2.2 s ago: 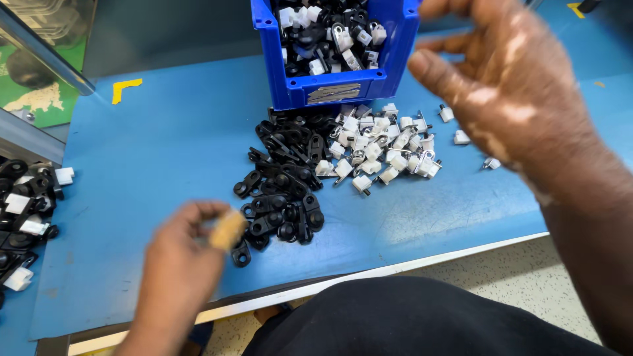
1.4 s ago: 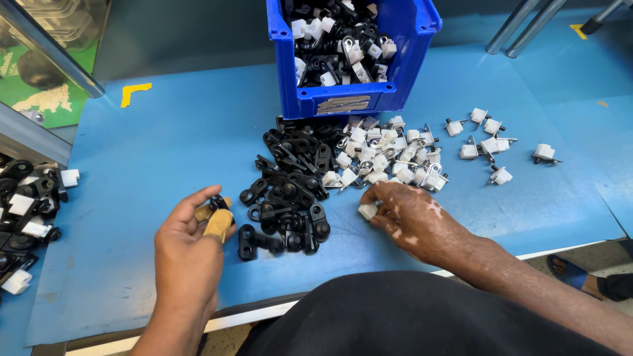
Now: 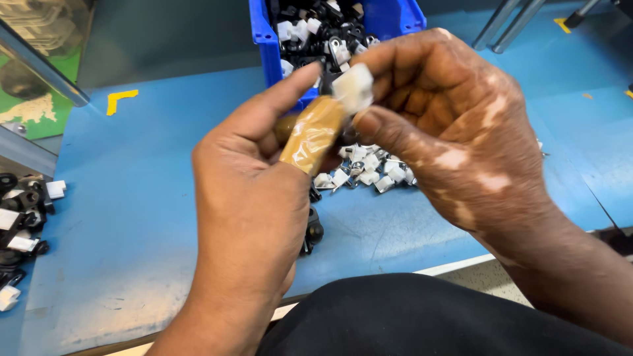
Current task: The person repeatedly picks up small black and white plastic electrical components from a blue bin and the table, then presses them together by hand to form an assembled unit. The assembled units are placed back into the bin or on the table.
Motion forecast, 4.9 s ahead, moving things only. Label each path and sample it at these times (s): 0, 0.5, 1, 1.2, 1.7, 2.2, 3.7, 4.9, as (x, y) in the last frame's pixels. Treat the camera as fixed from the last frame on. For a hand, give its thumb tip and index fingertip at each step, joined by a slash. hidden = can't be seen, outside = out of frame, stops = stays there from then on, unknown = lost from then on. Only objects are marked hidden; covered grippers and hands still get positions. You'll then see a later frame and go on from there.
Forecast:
white plastic switch with metal tab: (353, 87) (374, 81) (401, 78) (417, 90) (376, 112) (379, 121) hidden hidden
black oval rubber cover: (329, 84) (349, 104) (355, 100) (354, 97) (351, 92) (376, 98) hidden hidden
white plastic switch with metal tab: hidden hidden hidden hidden hidden hidden (318, 155) (349, 97)
black oval rubber cover: hidden hidden hidden hidden hidden hidden (284, 166) (322, 115)
left hand: (335, 124)/(323, 67) (327, 123)/(324, 92) (328, 88)/(320, 61) (344, 93)/(327, 55) (336, 84)/(335, 21) (329, 123)/(344, 99) (249, 156)/(279, 163) (339, 142)/(325, 79)
right hand: (360, 119)/(364, 81) (370, 121)/(405, 74) (387, 99)/(392, 64) (365, 90)/(389, 75) (367, 150)/(404, 104) (371, 169)/(424, 112) (328, 169)/(328, 147) (351, 123)/(351, 89)

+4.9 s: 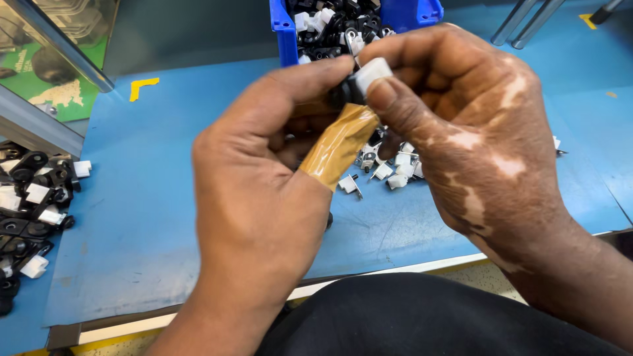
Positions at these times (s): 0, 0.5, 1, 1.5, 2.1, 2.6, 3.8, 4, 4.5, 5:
white plastic switch with metal tab: (373, 76) (356, 100) (375, 104) (445, 81) (573, 47) (494, 105) (412, 93) (379, 168) hidden hidden
black oval rubber cover: (346, 92) (336, 146) (341, 134) hidden hidden hidden (401, 76) hidden hidden hidden
white plastic switch with metal tab: (348, 184) (348, 184) (348, 184) (348, 184) (348, 184) (348, 184) (348, 184) (348, 184) (348, 184) (391, 180)
left hand: (361, 120)/(351, 55) (332, 100)/(328, 86) (307, 104)/(302, 77) (361, 103)/(341, 54) (452, 98)/(437, 36) (408, 91)/(397, 53) (345, 81)/(370, 102) (311, 108)/(330, 119) (260, 167)/(261, 148) (264, 182)/(264, 165)
right hand: (375, 103)/(376, 69) (359, 138)/(373, 83) (351, 122)/(389, 67) (418, 100)/(457, 31) (523, 74)/(530, 55) (468, 123)/(479, 65) (398, 130)/(439, 77) (345, 212)/(359, 156) (371, 196)/(375, 165) (373, 196)/(377, 181)

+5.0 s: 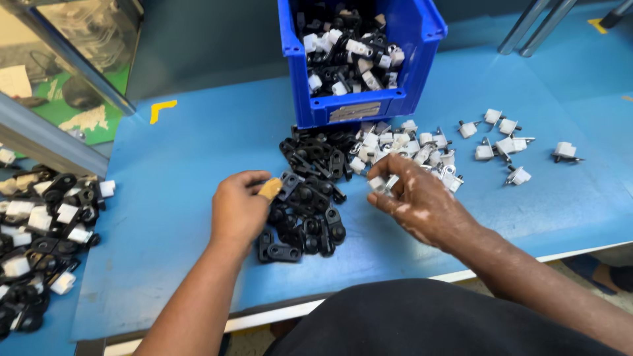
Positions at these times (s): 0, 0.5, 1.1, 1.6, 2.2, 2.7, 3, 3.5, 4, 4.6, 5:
white plastic switch with metal tab: (379, 185) (393, 147) (380, 146) (384, 149) (412, 105) (409, 84) (389, 85) (404, 76) (524, 64) (406, 106) (307, 143)
black oval rubber cover: (287, 185) (316, 169) (356, 175) (350, 145) (393, 129) (387, 116) (375, 112) (352, 104) (367, 95) (384, 83) (306, 122)
left hand: (267, 192)/(267, 176) (305, 172)/(306, 159) (348, 164)/(355, 134) (332, 163)/(353, 153) (363, 145)/(363, 79) (366, 131)/(350, 93) (330, 133)/(319, 92) (335, 83)/(322, 46) (444, 74)/(426, 42) (358, 88)/(354, 64) (274, 160)/(283, 106)
right hand: (370, 201)/(374, 187) (388, 164)/(395, 144) (381, 171)/(386, 137) (394, 162)/(396, 129) (419, 127)/(429, 81) (398, 110)/(426, 65) (374, 119)/(407, 78) (386, 106)/(400, 76) (486, 71)/(490, 59) (404, 143)/(426, 91) (282, 180)/(340, 127)

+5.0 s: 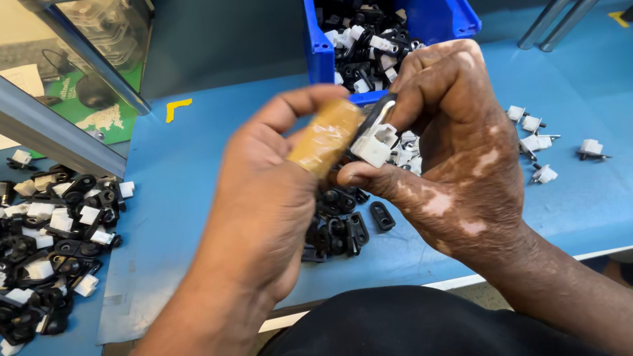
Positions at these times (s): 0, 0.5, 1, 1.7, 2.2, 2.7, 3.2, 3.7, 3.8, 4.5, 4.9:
white plastic switch with metal tab: (375, 144) (371, 135) (446, 142) hidden hidden hidden hidden hidden hidden hidden hidden
black oval rubber cover: (370, 121) (359, 119) (423, 138) hidden hidden hidden hidden hidden hidden hidden hidden
white plastic switch with metal tab: hidden hidden hidden (526, 147) (526, 147) (526, 147) (526, 147) (490, 160) hidden hidden hidden
left hand: (329, 160)/(338, 103) (335, 127)/(341, 63) (300, 115)/(321, 126) (309, 266)/(292, 232) (299, 268)/(302, 238) (327, 209)/(321, 197) (376, 260)/(361, 202) (385, 242)/(372, 206) (385, 243)/(375, 212) (350, 203)/(342, 183) (295, 221)/(270, 212)
right hand: (350, 184)/(410, 127) (343, 161)/(391, 119) (452, 181)/(448, 138) (432, 176)/(434, 164) (420, 205)/(429, 181) (431, 209)/(440, 185) (436, 199)/(456, 162) (502, 138)/(502, 142) (471, 153)/(474, 146) (493, 138)/(489, 126) (445, 231)/(460, 188)

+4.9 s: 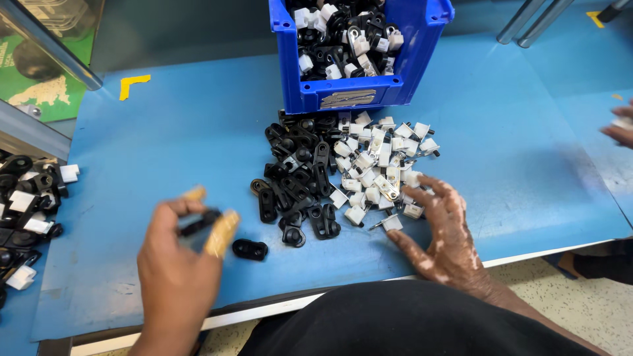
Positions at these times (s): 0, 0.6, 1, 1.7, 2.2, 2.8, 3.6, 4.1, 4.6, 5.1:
white plastic switch with metal tab: (392, 223) (377, 229) (397, 197) (345, 178) (385, 104) hidden hidden hidden hidden hidden
black oval rubber cover: hidden (272, 177) (288, 194) (327, 157) (370, 130) (416, 113) (416, 112) (273, 94) (346, 70) (426, 43)
left hand: (234, 218)/(206, 209) (294, 177)/(271, 157) (268, 211)/(287, 172) (307, 163)/(336, 160) (350, 144)/(349, 89) (386, 125)/(389, 101) (407, 82)/(391, 57) (242, 73)/(251, 53) (288, 80)/(275, 49) (379, 92)/(386, 33)
right hand: (390, 232)/(407, 189) (380, 236)/(381, 216) (406, 202)/(396, 190) (367, 169)/(360, 138) (374, 116)/(375, 83) (451, 125)/(480, 68) (434, 103)/(483, 53) (275, 91)/(317, 56) (326, 64)/(342, 65) (413, 129)/(443, 69)

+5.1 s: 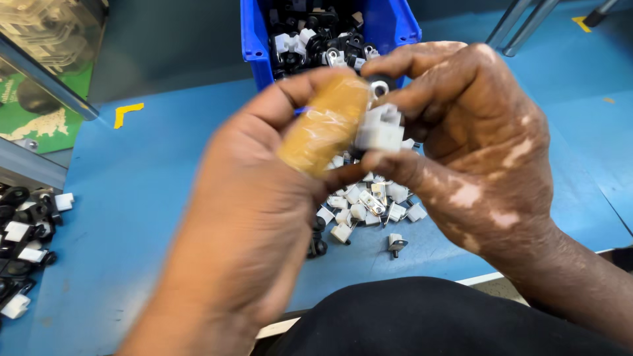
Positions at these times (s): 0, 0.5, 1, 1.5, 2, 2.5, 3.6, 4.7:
white plastic switch with metal tab: (382, 130) (380, 142) (333, 60) hidden hidden hidden hidden hidden
black oval rubber cover: (380, 85) (368, 120) hidden hidden hidden hidden hidden hidden
white plastic switch with metal tab: (396, 242) (396, 242) (396, 242) (398, 227) (347, 157) (355, 152) (360, 123) (385, 100)
black oval rubber cover: hidden hidden hidden (227, 164) (318, 185) (325, 178) (327, 156) (314, 125)
left hand: (344, 129)/(348, 74) (323, 152)/(327, 118) (220, 206)/(230, 182) (236, 175)/(223, 166) (296, 186)/(304, 172) (293, 164)/(319, 165) (316, 162)/(315, 135) (301, 90)/(288, 68)
right hand: (371, 165)/(397, 107) (378, 189)/(410, 135) (403, 127)/(412, 63) (388, 248)/(391, 234) (334, 180)/(329, 141) (355, 178)/(353, 144) (337, 171)/(356, 107) (342, 140)/(372, 102)

